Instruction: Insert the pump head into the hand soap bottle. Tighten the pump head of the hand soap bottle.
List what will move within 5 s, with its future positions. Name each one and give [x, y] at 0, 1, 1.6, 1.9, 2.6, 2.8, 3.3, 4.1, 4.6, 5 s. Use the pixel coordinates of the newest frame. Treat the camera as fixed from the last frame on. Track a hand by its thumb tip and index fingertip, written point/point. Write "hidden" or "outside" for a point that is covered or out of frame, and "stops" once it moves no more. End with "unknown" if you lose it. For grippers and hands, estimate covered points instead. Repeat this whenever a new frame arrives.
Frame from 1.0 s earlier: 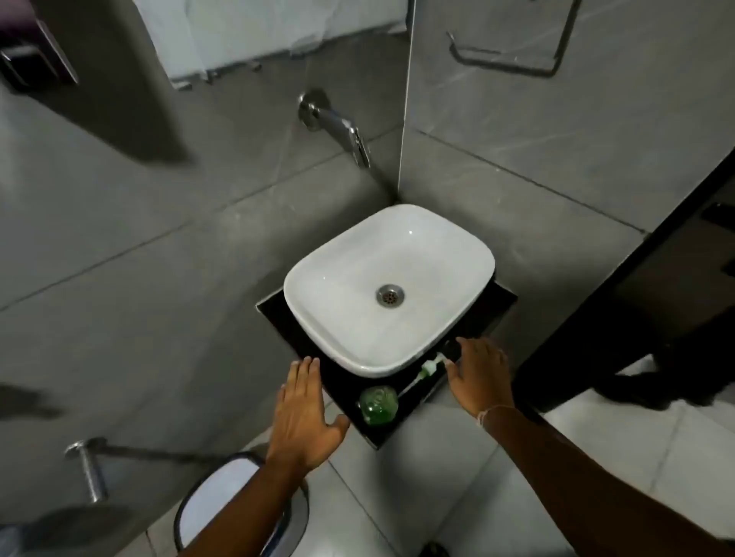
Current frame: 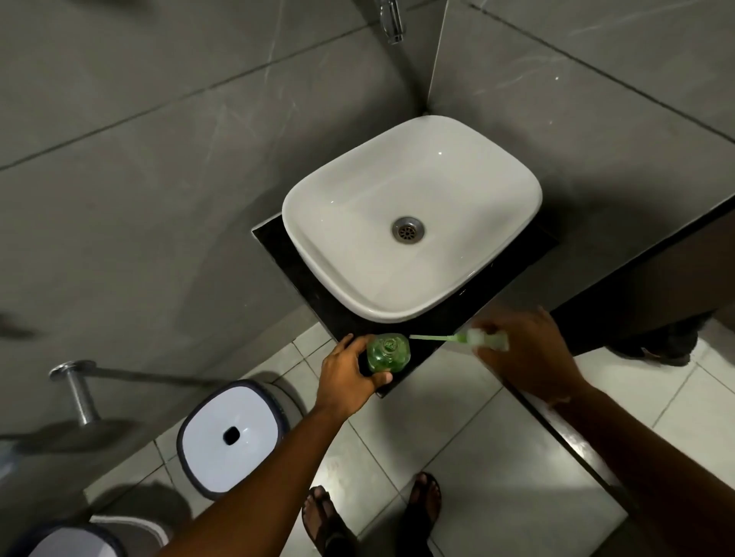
white and green pump head: [473, 338] [391, 346] stops
right hand: [475, 350]/[475, 331] [386, 354]/[386, 335] [382, 358]/[386, 331] [380, 356]/[393, 338] [387, 358]/[389, 336] [377, 362]/[401, 346] [378, 359]/[386, 331] [380, 361]/[386, 330] [383, 362]/[391, 327] [386, 355]/[396, 335]

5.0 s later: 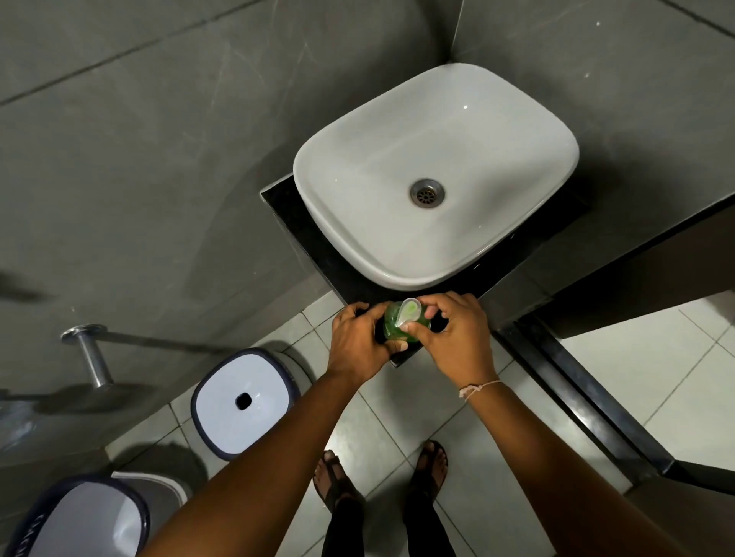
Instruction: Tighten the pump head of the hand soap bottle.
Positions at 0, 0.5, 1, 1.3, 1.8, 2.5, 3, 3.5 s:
right hand: [405, 324]/[416, 303] [397, 323]/[413, 304] [397, 325]/[411, 308] [398, 325]/[417, 321] [425, 311]/[410, 286] [434, 298]/[413, 293] [428, 310]/[415, 297] [422, 309]/[415, 297]

